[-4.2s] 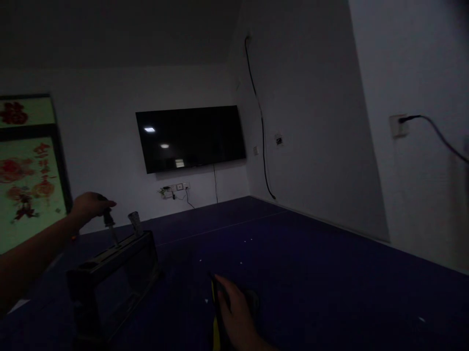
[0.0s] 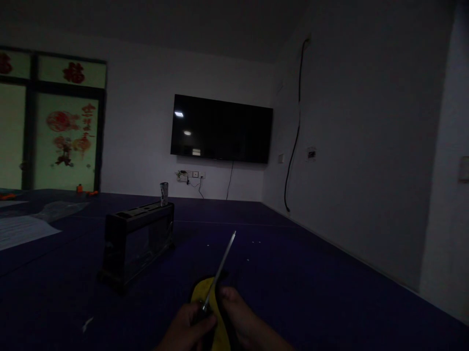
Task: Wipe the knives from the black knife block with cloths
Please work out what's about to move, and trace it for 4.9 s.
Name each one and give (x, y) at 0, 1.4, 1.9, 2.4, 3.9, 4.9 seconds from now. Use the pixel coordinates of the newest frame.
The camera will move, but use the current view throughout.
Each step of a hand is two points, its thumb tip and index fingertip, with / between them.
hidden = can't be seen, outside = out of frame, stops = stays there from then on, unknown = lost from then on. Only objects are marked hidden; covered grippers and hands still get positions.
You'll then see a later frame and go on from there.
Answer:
left hand: (215, 315)/(207, 335) (217, 322)/(208, 334) (219, 321)/(209, 335) (216, 319)/(207, 335) (216, 326)/(206, 332) (217, 325)/(208, 331)
right hand: (208, 295)/(201, 308) (207, 296)/(201, 308) (209, 295)/(202, 302) (208, 296)/(200, 303) (219, 279)/(210, 285) unknown

